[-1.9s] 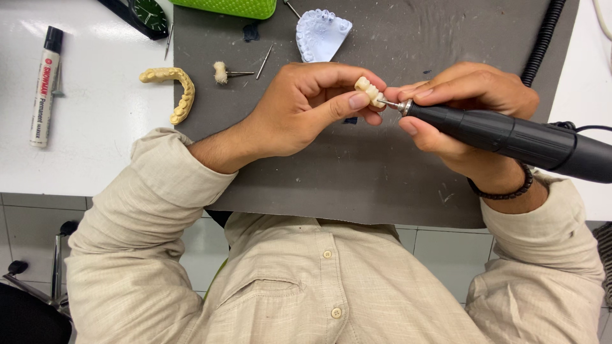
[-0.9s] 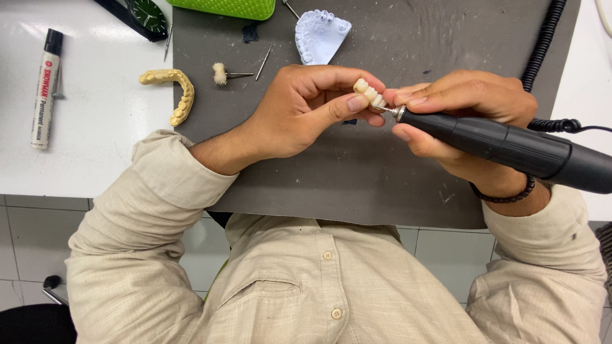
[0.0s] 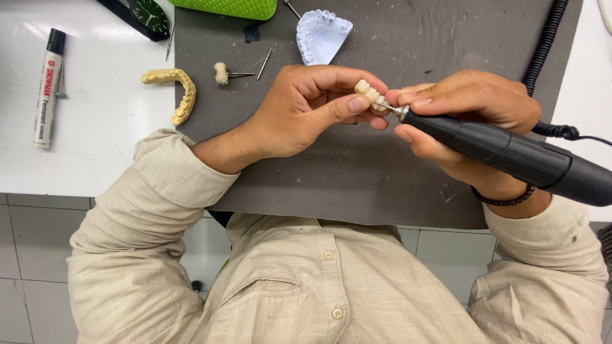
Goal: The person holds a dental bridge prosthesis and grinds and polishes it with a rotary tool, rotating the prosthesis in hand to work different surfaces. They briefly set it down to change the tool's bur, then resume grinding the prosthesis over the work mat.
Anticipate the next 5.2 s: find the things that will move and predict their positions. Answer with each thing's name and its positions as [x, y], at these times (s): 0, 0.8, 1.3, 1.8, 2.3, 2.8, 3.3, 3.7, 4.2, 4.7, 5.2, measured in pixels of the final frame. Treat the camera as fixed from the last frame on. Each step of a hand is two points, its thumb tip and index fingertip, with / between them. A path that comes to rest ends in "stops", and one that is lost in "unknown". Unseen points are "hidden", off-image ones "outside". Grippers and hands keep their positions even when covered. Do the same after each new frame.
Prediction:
black rotary tool handpiece: [510, 153] [511, 157] [513, 159] [512, 157] [531, 136] [493, 148] [489, 148] [487, 147] [487, 146] [483, 146] [523, 137]
left hand: [361, 101]/[385, 90] [360, 104]/[384, 88] [361, 107]/[383, 89] [359, 106]/[380, 93] [358, 109]/[376, 93] [363, 116]/[385, 95] stops
right hand: [399, 128]/[417, 105] [400, 127]/[416, 106] [400, 133]/[417, 110] [401, 130]/[418, 107] [436, 104]/[452, 69] [404, 102]/[435, 63] [400, 105]/[430, 66] [400, 104]/[430, 64] [400, 104]/[430, 67] [398, 106]/[426, 68] [426, 114]/[431, 91]

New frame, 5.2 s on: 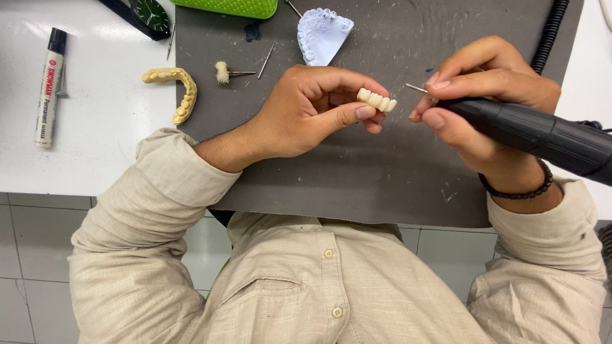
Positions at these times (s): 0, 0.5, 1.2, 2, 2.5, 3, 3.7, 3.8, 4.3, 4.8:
black rotary tool handpiece: [531, 132] [515, 143] [519, 141] [519, 139] [519, 141] [520, 146] [525, 146] [524, 146] [521, 148] [517, 149]
right hand: [430, 110]/[436, 87] [402, 123]/[417, 103] [403, 127]/[417, 105] [402, 123]/[417, 103] [404, 127]/[420, 105] [402, 129]/[417, 106] [408, 124]/[428, 102] [408, 124]/[427, 102] [406, 124]/[425, 103] [403, 130]/[421, 107]

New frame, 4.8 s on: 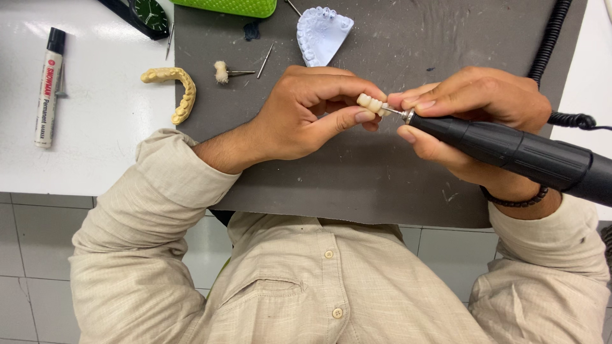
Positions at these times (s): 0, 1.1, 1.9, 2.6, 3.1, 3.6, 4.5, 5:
left hand: [367, 112]/[382, 99] [369, 114]/[383, 99] [365, 115]/[383, 99] [367, 116]/[385, 102] [364, 119]/[383, 104] [366, 119]/[385, 106] [369, 124]/[384, 114] [369, 124]/[384, 113]

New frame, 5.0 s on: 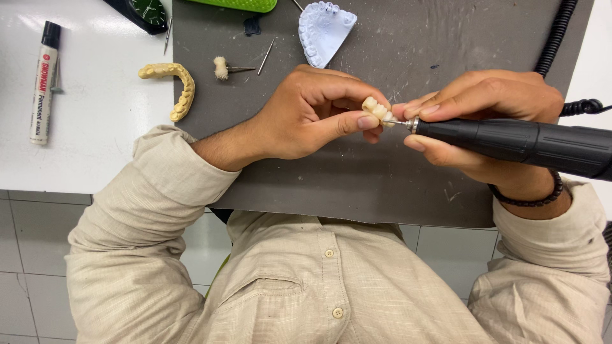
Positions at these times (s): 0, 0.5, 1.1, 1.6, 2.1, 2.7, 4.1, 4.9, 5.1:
black rotary tool handpiece: [528, 141] [527, 145] [529, 142] [531, 141] [528, 146] [528, 156] [533, 150] stops

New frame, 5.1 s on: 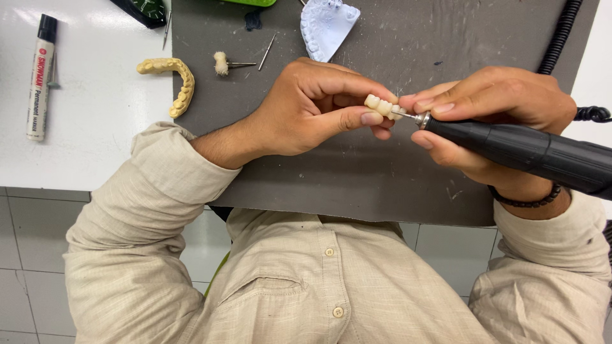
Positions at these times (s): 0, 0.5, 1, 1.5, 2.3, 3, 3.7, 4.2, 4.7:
black rotary tool handpiece: [535, 153] [532, 154] [532, 157] [530, 157] [520, 168] [518, 169] [516, 169] [518, 170] [539, 146]
right hand: [415, 130]/[432, 111] [412, 133]/[433, 114] [414, 134]/[432, 112] [414, 132]/[432, 110] [408, 139]/[429, 118] [408, 143]/[427, 122] [408, 143]/[426, 122] [409, 143]/[428, 123] [445, 140]/[458, 103]

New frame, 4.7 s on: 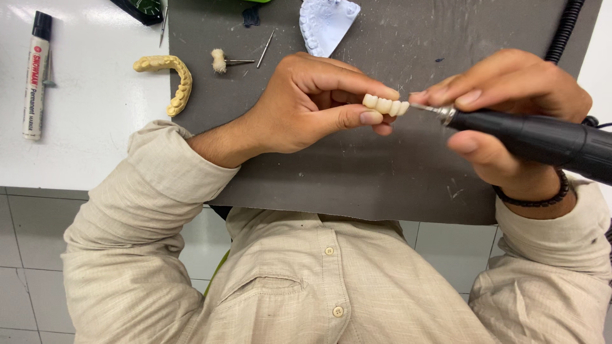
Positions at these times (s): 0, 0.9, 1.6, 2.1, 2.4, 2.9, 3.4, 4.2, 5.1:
ivory dental bridge prosthesis: [385, 105] [390, 112] [391, 96] [380, 100] [366, 106] [392, 96] [394, 95] [388, 107] [383, 112]
black rotary tool handpiece: [547, 140] [487, 157] [490, 151] [489, 143] [486, 144] [521, 101] [520, 108] [500, 143] [496, 141]
left hand: [371, 115]/[387, 99] [375, 124]/[393, 104] [374, 112]/[387, 91] [386, 126]/[371, 89] [382, 122]/[365, 99] [376, 107]/[379, 98] [377, 111]/[382, 101] [376, 117]/[373, 119] [371, 104]/[374, 121]
right hand: [449, 135]/[463, 97] [403, 123]/[443, 75] [407, 101]/[447, 60] [397, 99]/[409, 71] [388, 110]/[398, 84] [420, 84]/[418, 65] [421, 85]/[420, 59] [400, 102]/[421, 66] [398, 96]/[416, 63]

